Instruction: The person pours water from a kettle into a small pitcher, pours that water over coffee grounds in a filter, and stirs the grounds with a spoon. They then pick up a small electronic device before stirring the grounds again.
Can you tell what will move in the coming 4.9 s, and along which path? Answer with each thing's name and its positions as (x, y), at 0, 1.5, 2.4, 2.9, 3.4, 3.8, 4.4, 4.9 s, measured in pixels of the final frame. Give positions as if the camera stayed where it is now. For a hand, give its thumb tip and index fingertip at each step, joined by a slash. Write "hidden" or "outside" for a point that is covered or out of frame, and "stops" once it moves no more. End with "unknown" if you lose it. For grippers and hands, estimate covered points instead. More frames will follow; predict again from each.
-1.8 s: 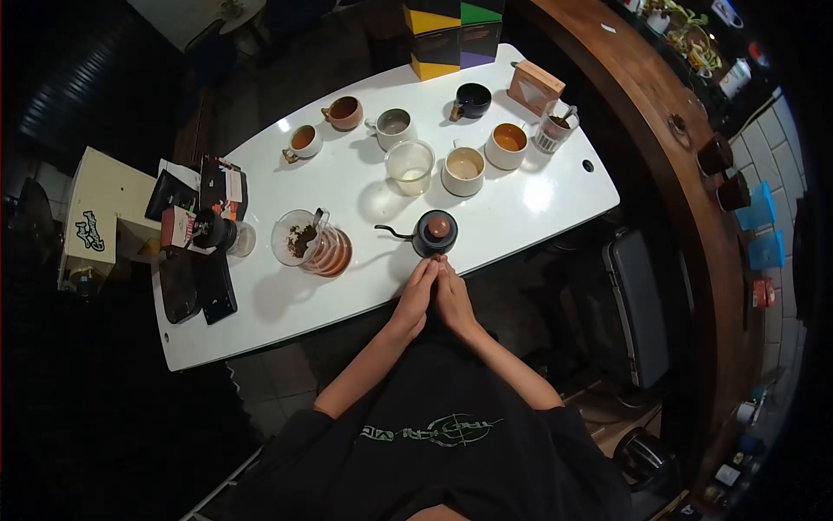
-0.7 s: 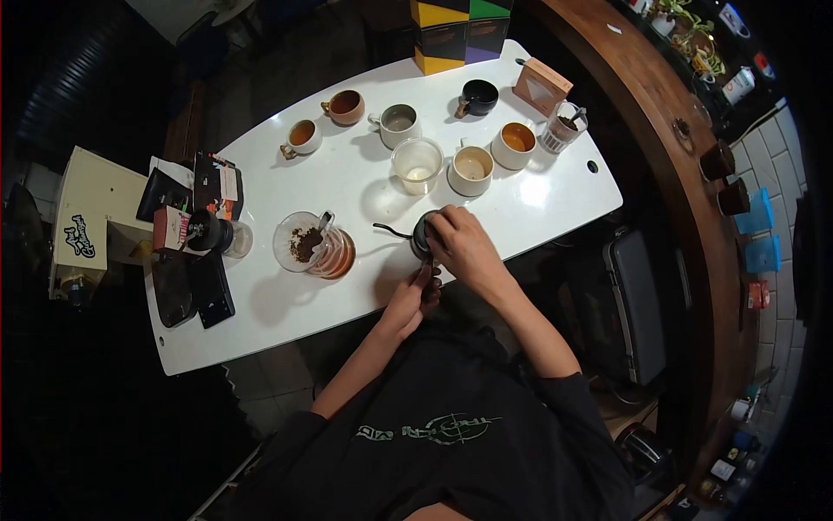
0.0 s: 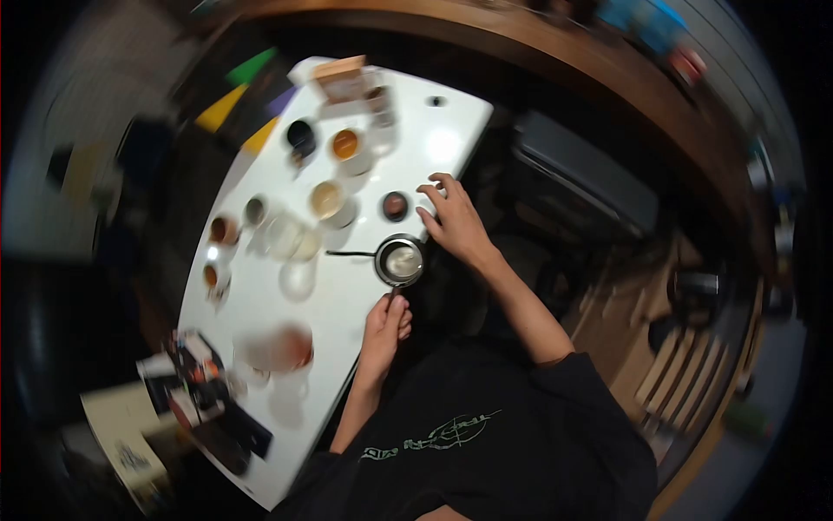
small black gooseneck pitcher with wooden handle: (400, 260) (681, 235) (675, 245) (678, 245) (679, 245) (670, 234) (680, 235) (682, 240)
left hand: (402, 296)/(409, 308) (676, 249)/(670, 258) (670, 258)/(665, 269) (672, 258)/(667, 269) (673, 256)/(667, 267) (665, 249)/(660, 261) (674, 249)/(669, 261) (676, 254)/(670, 263)
right hand: (422, 212)/(425, 194) (732, 297)/(740, 291) (721, 333)/(728, 331) (723, 346)/(722, 346) (737, 302)/(730, 291) (754, 299)/(747, 291) (728, 357)/(739, 357) (728, 321)/(745, 334)

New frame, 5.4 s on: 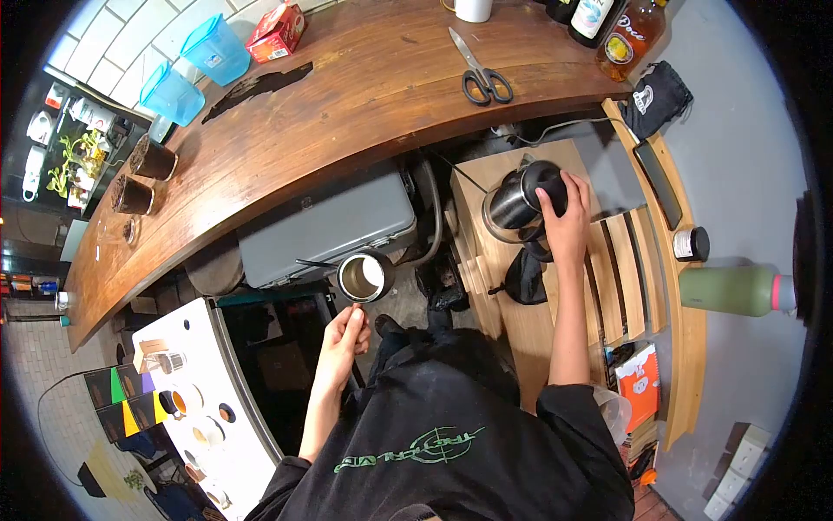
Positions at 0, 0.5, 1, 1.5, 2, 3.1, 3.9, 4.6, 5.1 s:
small black gooseneck pitcher with wooden handle: (366, 276) (372, 273) (362, 281) (377, 272) (354, 278) (270, 309) (201, 374) (197, 376) (192, 377)
steel and black electric kettle: (526, 197) (523, 198) (527, 200) (528, 201) (526, 200) (419, 250) (226, 368) (196, 375) (196, 372)
left hand: (361, 309)/(368, 323) (367, 305)/(374, 319) (359, 315)/(366, 329) (369, 305)/(376, 321) (359, 306)/(354, 326) (282, 336)/(286, 353) (209, 394)/(220, 400) (205, 395)/(216, 397) (199, 395)/(212, 402)
right hand: (539, 190)/(565, 172) (534, 187)/(560, 172) (573, 198)/(579, 191) (563, 239)/(557, 233) (548, 234)/(549, 238) (494, 290)/(502, 264) (239, 370)/(235, 362) (193, 374)/(190, 367) (193, 373)/(192, 364)

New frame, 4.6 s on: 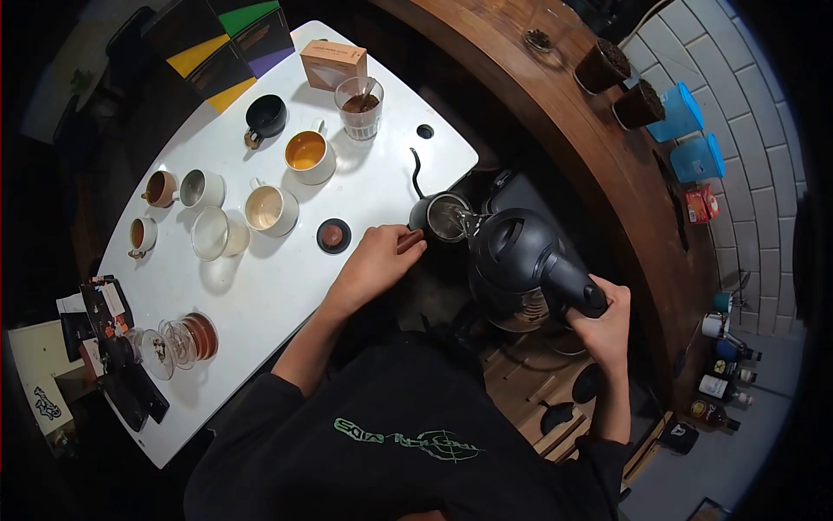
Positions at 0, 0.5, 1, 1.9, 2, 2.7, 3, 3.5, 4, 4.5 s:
small black gooseneck pitcher with wooden handle: (441, 218) (436, 209) (440, 212) (442, 221) (442, 222) (448, 230) (451, 233) (461, 245) (476, 263) (508, 282)
steel and black electric kettle: (518, 268) (517, 265) (523, 266) (523, 275) (523, 276) (524, 288) (528, 292) (531, 305) (540, 324) (561, 346)
left hand: (425, 245)/(408, 248) (419, 234)/(399, 246) (422, 238)/(399, 252) (425, 246)/(403, 258) (425, 248)/(403, 259) (431, 256)/(407, 268) (434, 260)/(411, 270) (443, 272)/(417, 282) (459, 290)/(433, 297) (488, 305)/(457, 312)
right hand: (572, 308)/(584, 306) (570, 304)/(581, 301) (576, 308)/(584, 304) (575, 315)/(582, 311) (574, 317)/(581, 313) (577, 328)/(583, 321) (581, 331)/(585, 324) (581, 345)/(585, 336) (585, 366)/(587, 354) (599, 386)/(600, 375)

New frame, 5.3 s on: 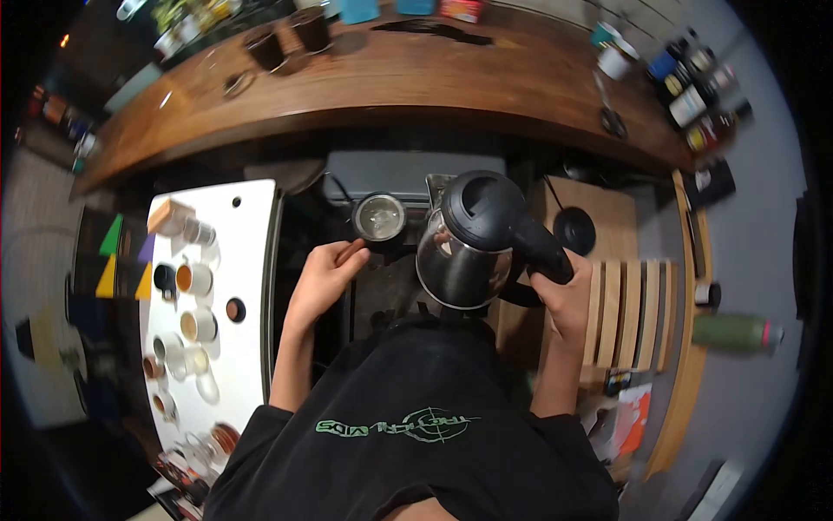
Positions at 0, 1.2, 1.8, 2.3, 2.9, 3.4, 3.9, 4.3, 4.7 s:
small black gooseneck pitcher with wooden handle: (380, 220) (481, 219) (481, 214) (469, 205) (425, 208) (290, 257) (262, 267) stops
steel and black electric kettle: (470, 240) (596, 224) stops
left hand: (366, 251)/(349, 272) (475, 238)/(460, 248) (476, 231)/(466, 244) (463, 225)/(457, 236) (419, 237)/(411, 252) (293, 287)/(296, 301) (273, 299)/(265, 293) (266, 284)/(265, 284) (264, 285)/(266, 287)
right hand: (533, 275)/(533, 266) (611, 253)/(611, 253) (604, 253)/(604, 255) (620, 270)/(608, 264) (620, 227)/(620, 225) (360, 217)/(360, 206) (224, 323)/(212, 319) (232, 311)/(225, 308) (228, 310)/(222, 307)

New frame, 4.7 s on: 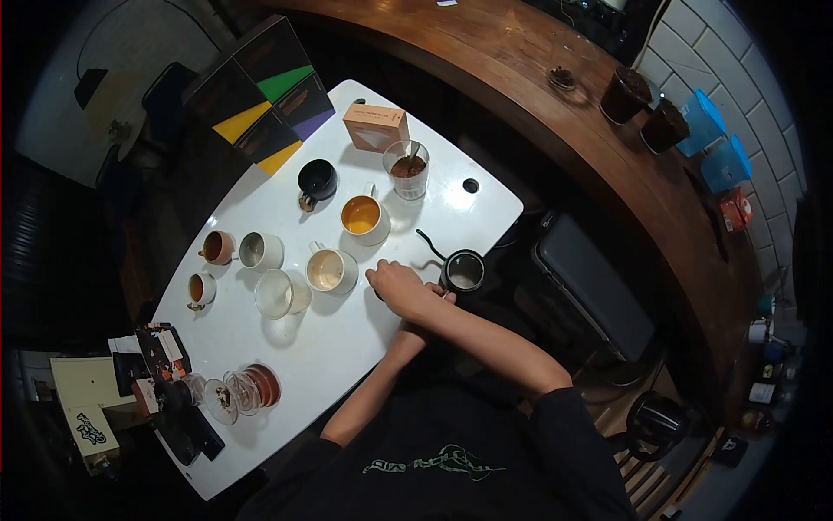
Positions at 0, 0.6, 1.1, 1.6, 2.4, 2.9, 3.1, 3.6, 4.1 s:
small black gooseneck pitcher with wooden handle: (462, 271) (460, 270) (454, 269) (457, 246) (457, 241) stops
round black lid with wooden knob: (380, 285) (476, 263) (460, 266) (466, 246) (458, 231) stops
left hand: (451, 300)/(446, 299) (438, 300)/(440, 308) (439, 301)/(442, 305) (439, 276)/(444, 285) (408, 307)/(405, 321) (413, 337)/(424, 336) (450, 360)/(478, 350) (491, 424)/(492, 406) (333, 446)/(317, 442)
right hand: (387, 288)/(380, 279) (484, 275)/(479, 258) (470, 279)/(468, 269) (477, 253)/(484, 243) (454, 269)/(438, 275) (481, 333)/(479, 324) (462, 395)/(464, 365) (522, 414)/(525, 398) (437, 437)/(436, 424)

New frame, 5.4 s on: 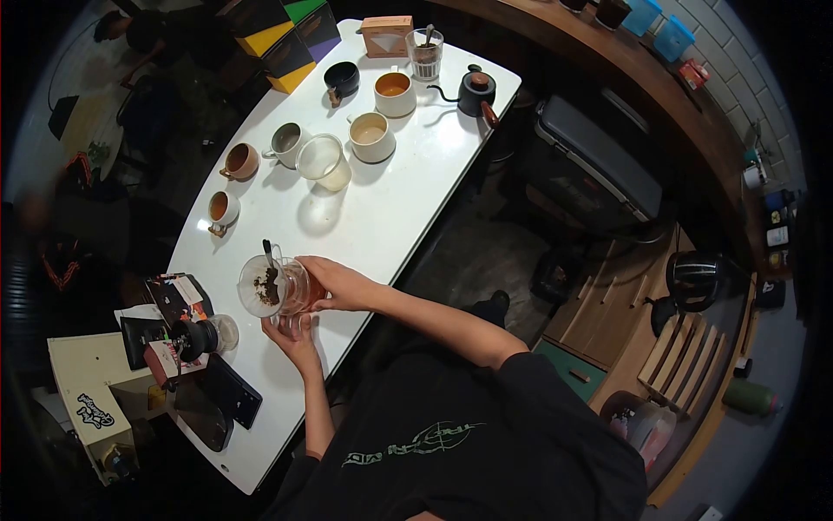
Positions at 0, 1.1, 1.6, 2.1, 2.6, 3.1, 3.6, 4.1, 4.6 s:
small black gooseneck pitcher with wooden handle: (476, 94) (476, 94) (476, 94) (476, 94) (476, 94) (478, 101) (477, 82) (450, 89) (445, 85)
glass carafe with coffee dripper and spoon: (281, 287) (352, 229) (387, 192) (395, 179) stops
left hand: (306, 314)/(266, 312) (366, 269)/(323, 245) (396, 239)/(356, 205) (407, 212)/(346, 186) (420, 203)/(361, 176) (415, 210)/(375, 177) stops
right hand: (317, 312)/(300, 259) (374, 261)/(371, 207) (405, 228)/(405, 181) (453, 205)/(457, 185) (494, 104)/(487, 122) (489, 104)/(488, 122) (499, 92)/(506, 119) (469, 99)/(482, 126) (463, 96)/(472, 122)

